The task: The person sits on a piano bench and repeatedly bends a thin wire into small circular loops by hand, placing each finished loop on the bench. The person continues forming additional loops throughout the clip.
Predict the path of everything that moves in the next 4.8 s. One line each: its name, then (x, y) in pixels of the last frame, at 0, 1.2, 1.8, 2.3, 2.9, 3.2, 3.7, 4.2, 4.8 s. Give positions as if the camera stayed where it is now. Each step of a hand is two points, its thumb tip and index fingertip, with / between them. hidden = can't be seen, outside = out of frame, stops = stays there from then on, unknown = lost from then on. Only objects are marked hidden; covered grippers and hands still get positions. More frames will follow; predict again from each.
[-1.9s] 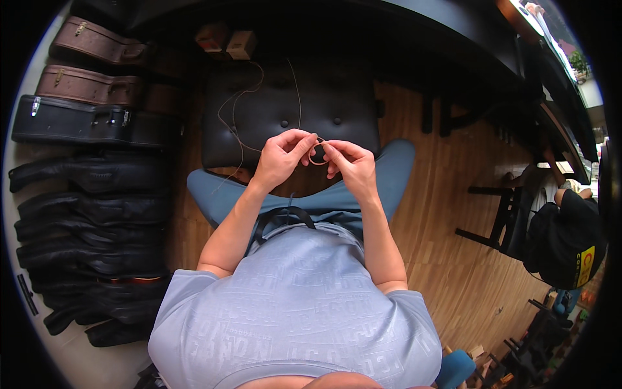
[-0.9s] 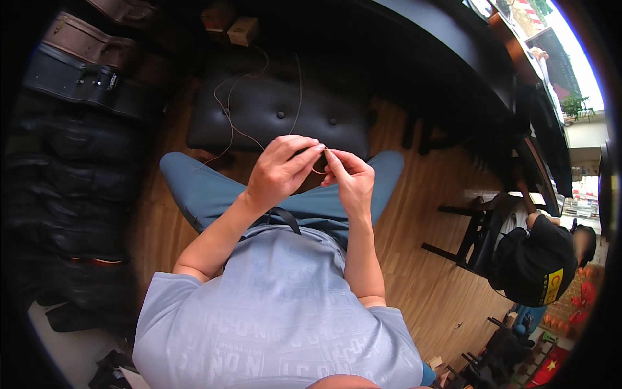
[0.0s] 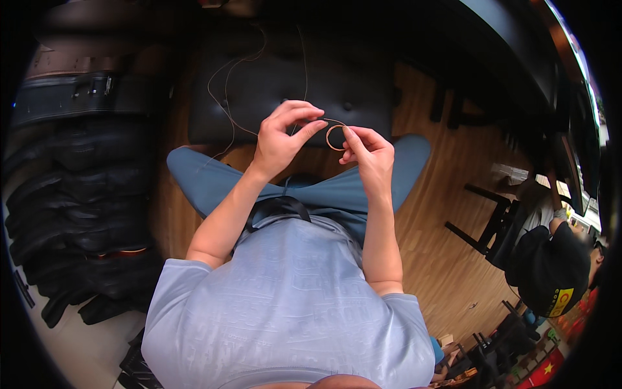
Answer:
small copper-colored wire coil: (338, 137) (357, 93) (351, 94) stops
brass-colored wire string: (306, 95) (307, 106) (281, 141) (245, 117) (327, 176) (336, 213) (327, 212) (340, 233) (342, 241)
left hand: (320, 124)/(319, 109) (306, 108)/(298, 102) (274, 79)/(295, 88) outside (318, 203)/(325, 201) (307, 218)/(318, 218) (332, 229)/(338, 225) (313, 225)/(326, 225) (327, 257)/(332, 246)
right hand: (349, 131)/(344, 129) (361, 88)/(364, 88) (286, 189)/(287, 190) (297, 193)/(301, 191) (292, 202)/(305, 174) (357, 222)/(369, 245) (321, 214)/(314, 199) (389, 265)/(366, 286) (347, 248)/(338, 244)

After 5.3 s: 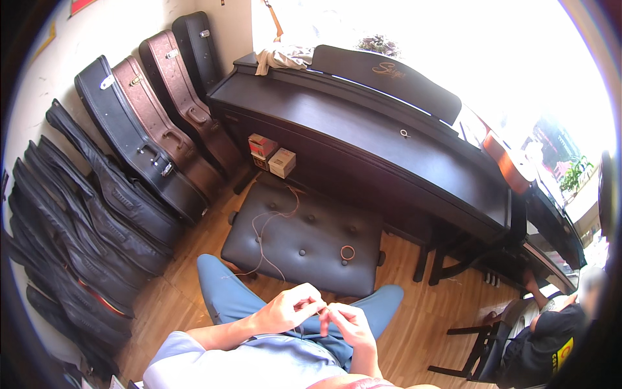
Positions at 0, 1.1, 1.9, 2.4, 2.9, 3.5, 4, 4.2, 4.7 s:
brass-colored wire string: (328, 311) (326, 285) (320, 289) (331, 285) (332, 290) (337, 283) (319, 262) (311, 286) (291, 294)
left hand: (317, 307)/(317, 307) (318, 277)/(323, 276) (318, 279)/(322, 278) (318, 281)/(324, 278) (322, 281)/(329, 281) (320, 285)/(325, 280) (305, 260)/(312, 257) (307, 275)/(314, 273) (293, 281)/(296, 286)
right hand: (332, 312)/(322, 318) (328, 295)/(328, 288) (337, 291)/(336, 289) (344, 282)/(341, 281) (340, 299)/(339, 292) (346, 285)/(349, 283) (309, 300)/(296, 301) (312, 289)/(295, 287) (276, 302)/(283, 301)

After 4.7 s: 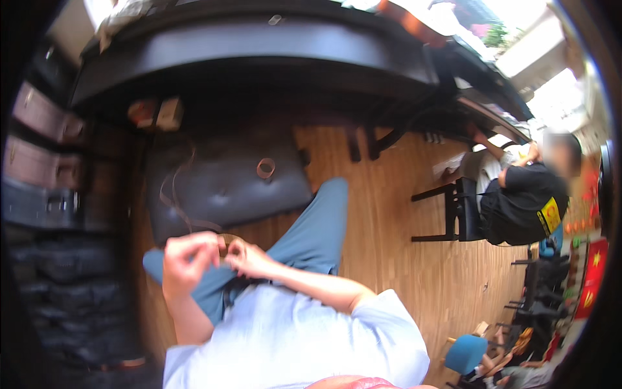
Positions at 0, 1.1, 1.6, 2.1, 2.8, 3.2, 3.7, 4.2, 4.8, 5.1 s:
brass-colored wire string: (228, 247) (195, 231) (184, 231) (180, 231) (135, 227) (131, 199) (134, 214) (163, 213) (197, 214) (212, 215)
left hand: (210, 242)/(217, 246) (176, 232)/(180, 225) (162, 237)/(164, 224) (160, 238)/(163, 227) (118, 239)/(120, 224) (111, 214)/(115, 199) (115, 214)/(120, 202) (141, 211)/(151, 202) (182, 211)/(189, 205) (192, 211)/(203, 209)
right hand: (226, 259)/(232, 253) (256, 246)/(254, 242) (236, 249)/(240, 253) (244, 234)/(247, 236) (219, 258)/(218, 255) (210, 276)/(212, 266) (234, 229)/(238, 208) (258, 263)/(251, 221) (274, 213)/(255, 211) (267, 205)/(259, 206)

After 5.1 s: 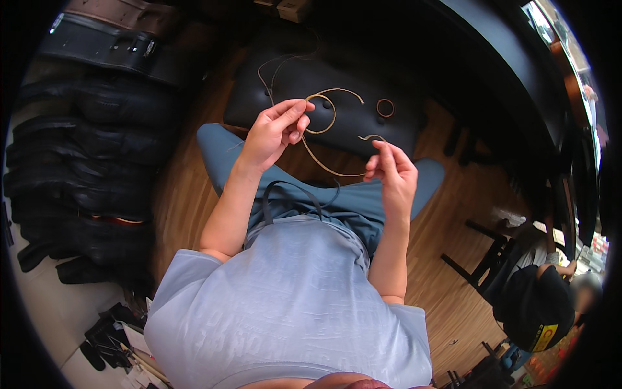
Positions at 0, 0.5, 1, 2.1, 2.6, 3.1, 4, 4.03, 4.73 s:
brass-colored wire string: (319, 121) (340, 147) (341, 149) (330, 139) (333, 153) (336, 157) (335, 160) (336, 161) (342, 172)
left hand: (299, 104)/(312, 108) (326, 127)/(337, 134) (335, 132)/(341, 136) (318, 122)/(327, 126) (332, 134)/(338, 138) (335, 142)/(337, 140) (332, 145)/(333, 145) (333, 146)/(335, 146) (336, 165)/(340, 164)
right hand: (384, 147)/(372, 141) (364, 146)/(355, 142) (347, 160)/(368, 143) (398, 149)/(393, 147) (351, 155)/(346, 144) (340, 164)/(361, 136) (423, 147)/(416, 145) (422, 147)/(415, 145) (385, 151)/(380, 152)

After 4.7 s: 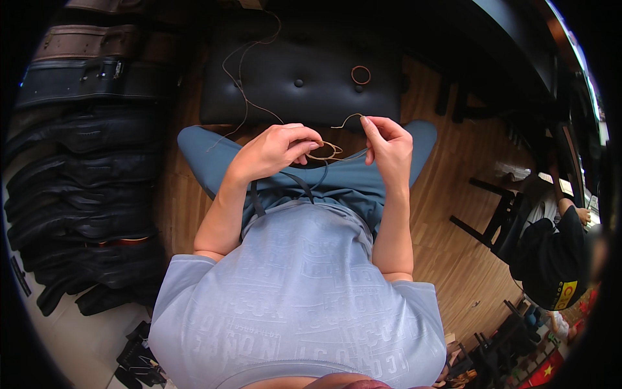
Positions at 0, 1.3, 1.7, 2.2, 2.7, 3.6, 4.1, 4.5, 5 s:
brass-colored wire string: (323, 151) (318, 147) (319, 157) (316, 140) (330, 133) (337, 136) (338, 127) (337, 123) (345, 121)
left hand: (315, 144)/(319, 142) (313, 142)/(316, 138) (315, 151)/(322, 142) (308, 122)/(311, 118) (297, 113)/(299, 106) (313, 120)/(321, 111) (322, 122)/(334, 119) (332, 137)/(330, 110) (325, 154)/(332, 135)
right hand: (365, 120)/(361, 122) (329, 143)/(323, 137) (327, 145)/(321, 146) (333, 133)/(324, 136) (344, 121)/(335, 126) (351, 123)/(343, 127) (355, 119)/(348, 121) (353, 118)/(349, 118) (363, 113)/(356, 113)

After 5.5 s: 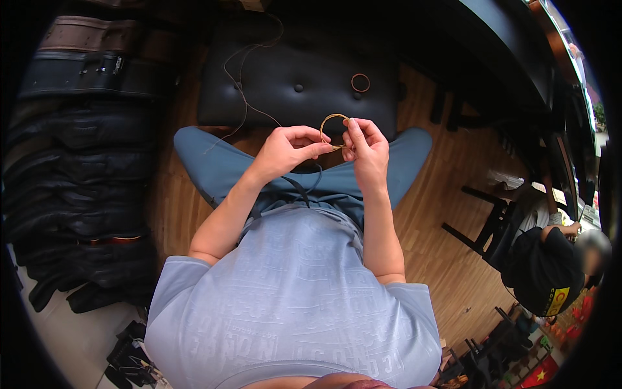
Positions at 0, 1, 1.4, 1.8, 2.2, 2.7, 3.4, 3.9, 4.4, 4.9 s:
brass-colored wire string: (335, 131) (334, 125) (334, 122) (337, 123) (329, 122) (318, 120) (321, 114) (321, 114) (323, 116) (331, 117)
left hand: (323, 145)/(326, 141) (314, 124)/(315, 123) (311, 118)/(315, 120) (306, 112)/(313, 112) (316, 114)/(330, 113) (306, 110)/(318, 108) (301, 107)/(316, 104) (305, 113)/(317, 113) (309, 118)/(318, 114) (315, 123)/(326, 117)
right hand: (352, 121)/(344, 124) (355, 118)/(347, 120) (353, 118)/(346, 119) (354, 117)/(347, 117) (347, 120)/(343, 116) (342, 126)/(341, 127) (328, 134)/(326, 123) (334, 130)/(331, 122) (336, 131)/(329, 121) (341, 129)/(338, 125)

